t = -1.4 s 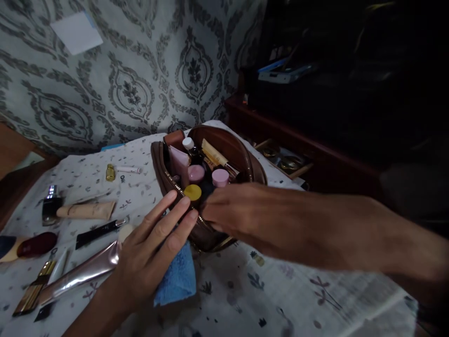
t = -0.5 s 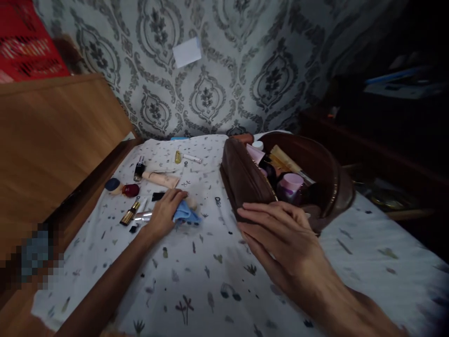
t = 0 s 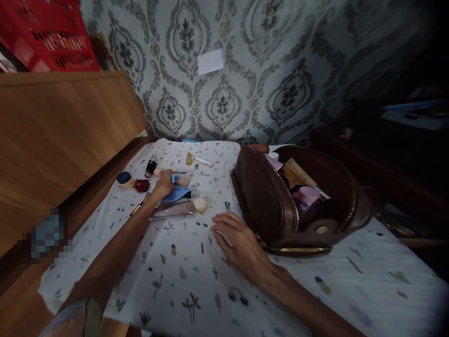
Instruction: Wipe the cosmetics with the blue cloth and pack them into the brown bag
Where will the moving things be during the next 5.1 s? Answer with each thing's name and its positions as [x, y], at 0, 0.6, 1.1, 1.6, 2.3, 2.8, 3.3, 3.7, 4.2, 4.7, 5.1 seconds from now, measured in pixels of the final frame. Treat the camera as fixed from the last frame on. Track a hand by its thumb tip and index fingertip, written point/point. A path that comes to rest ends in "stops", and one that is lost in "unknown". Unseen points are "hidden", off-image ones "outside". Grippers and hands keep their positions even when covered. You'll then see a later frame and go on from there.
blue cloth: [177, 192] [179, 220] [158, 207] [176, 192] [164, 165] [172, 169] [174, 168] [167, 183] [158, 170] [202, 200] [191, 212]
black bottle with silver cap: [151, 168] [151, 168] [151, 168] [151, 168] hidden hidden hidden [177, 183] [174, 189] [186, 205] [199, 224]
slim black tube with silver cap: [171, 196] [175, 197] [179, 187] [184, 179] [188, 177] stops
left hand: [171, 184]/[174, 171] [173, 219]/[188, 203] [153, 207]/[160, 198] [184, 195]/[191, 186] [159, 170]/[160, 163] [171, 173]/[168, 168] [171, 174]/[172, 168] [169, 179]/[175, 177] [152, 156]/[158, 151] [203, 204]/[207, 187] [192, 209]/[195, 206]
right hand: [215, 230]/[209, 233] [188, 216]/[188, 204] [204, 206]/[203, 199] [212, 205]/[204, 198] [206, 205]/[203, 202] [179, 195]/[178, 193] [181, 185]/[184, 175] [176, 184]/[183, 177] [177, 192]/[176, 189] [192, 215]/[190, 213] [203, 230]/[199, 225]

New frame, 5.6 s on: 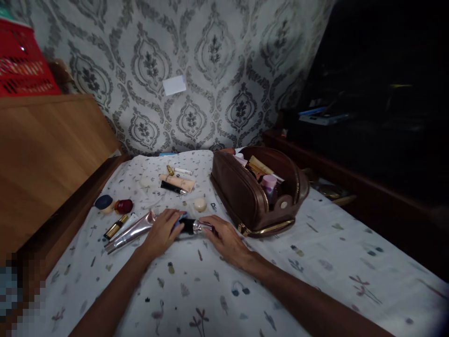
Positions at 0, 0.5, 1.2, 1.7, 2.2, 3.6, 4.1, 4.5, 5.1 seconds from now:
blue cloth: [179, 223] [179, 231] [183, 225] [182, 230] [178, 229] [189, 239] [187, 242] [187, 244] [176, 250]
left hand: [181, 224]/[185, 214] [188, 235]/[186, 226] [193, 232]/[188, 211] [193, 238]/[187, 222] [187, 235]/[185, 223] [199, 235]/[194, 222] [196, 236]/[189, 226] [197, 239]/[189, 232] [190, 246]/[189, 237]
right hand: [203, 229]/[197, 225] [204, 221]/[201, 218] [204, 220]/[206, 225] [202, 225]/[203, 216] [207, 218]/[212, 220] [206, 222]/[207, 215] [209, 214]/[211, 225] [208, 218]/[210, 227] [207, 228]/[197, 222]

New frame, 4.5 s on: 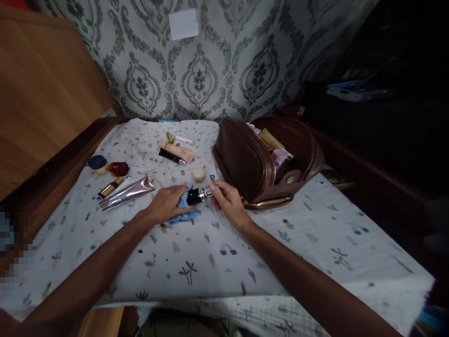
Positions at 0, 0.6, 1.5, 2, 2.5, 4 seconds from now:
blue cloth: [183, 208] [172, 212] [168, 215] [183, 210] [177, 215] [203, 199]
black bottle with silver cap: [198, 196] [193, 197] [193, 198] [199, 198] [197, 197] [227, 210]
left hand: [194, 205]/[186, 198] [187, 210]/[186, 202] [184, 211]/[185, 204] [193, 207]/[195, 190] [197, 208]/[196, 199] [221, 163]/[208, 186]
right hand: [209, 184]/[209, 194] [206, 194]/[196, 188] [202, 197]/[200, 191] [204, 187]/[207, 195] [202, 193]/[202, 190] [272, 225]/[279, 208]

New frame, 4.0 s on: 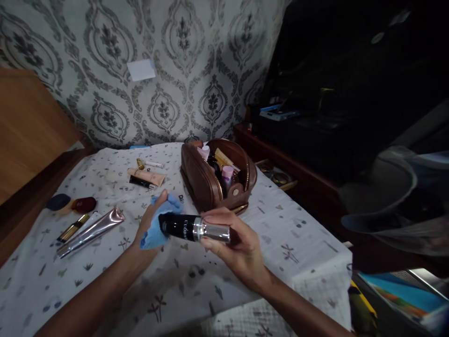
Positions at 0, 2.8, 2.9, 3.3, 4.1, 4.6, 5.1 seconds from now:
blue cloth: [158, 225] hidden hidden [213, 195] [149, 205] [150, 187] [146, 197]
black bottle with silver cap: [193, 228] [204, 190] stops
slim black tube with silver cap: [141, 183] [141, 183] [141, 183] [141, 183] [137, 179] [141, 185] [145, 191]

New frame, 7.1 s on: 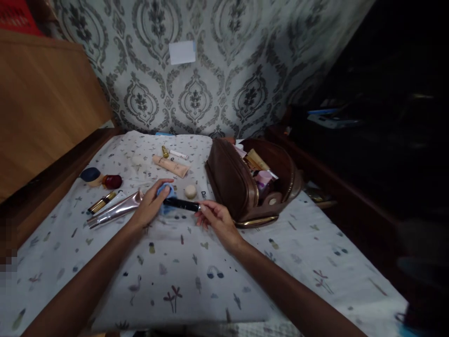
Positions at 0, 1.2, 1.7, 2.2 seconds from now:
blue cloth: hidden [159, 203] [165, 199] [168, 198]
right hand: [200, 204]/[196, 204] [187, 226]/[187, 223] [191, 229]/[189, 216] [193, 234]/[189, 220]

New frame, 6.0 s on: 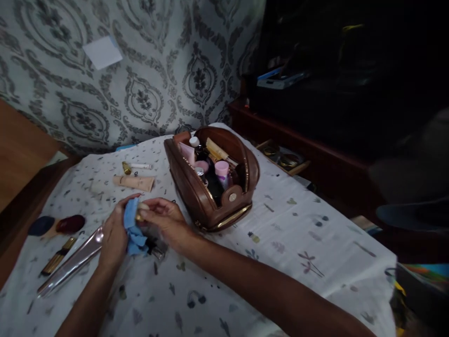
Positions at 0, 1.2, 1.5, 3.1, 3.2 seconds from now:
blue cloth: [134, 229] hidden hidden [180, 187] [180, 187]
small cream egg-shaped container: [142, 213] [145, 213] [206, 160] hidden [198, 153]
right hand: [137, 213]/[143, 207] [140, 237]/[130, 199] [207, 171]/[198, 151] unknown

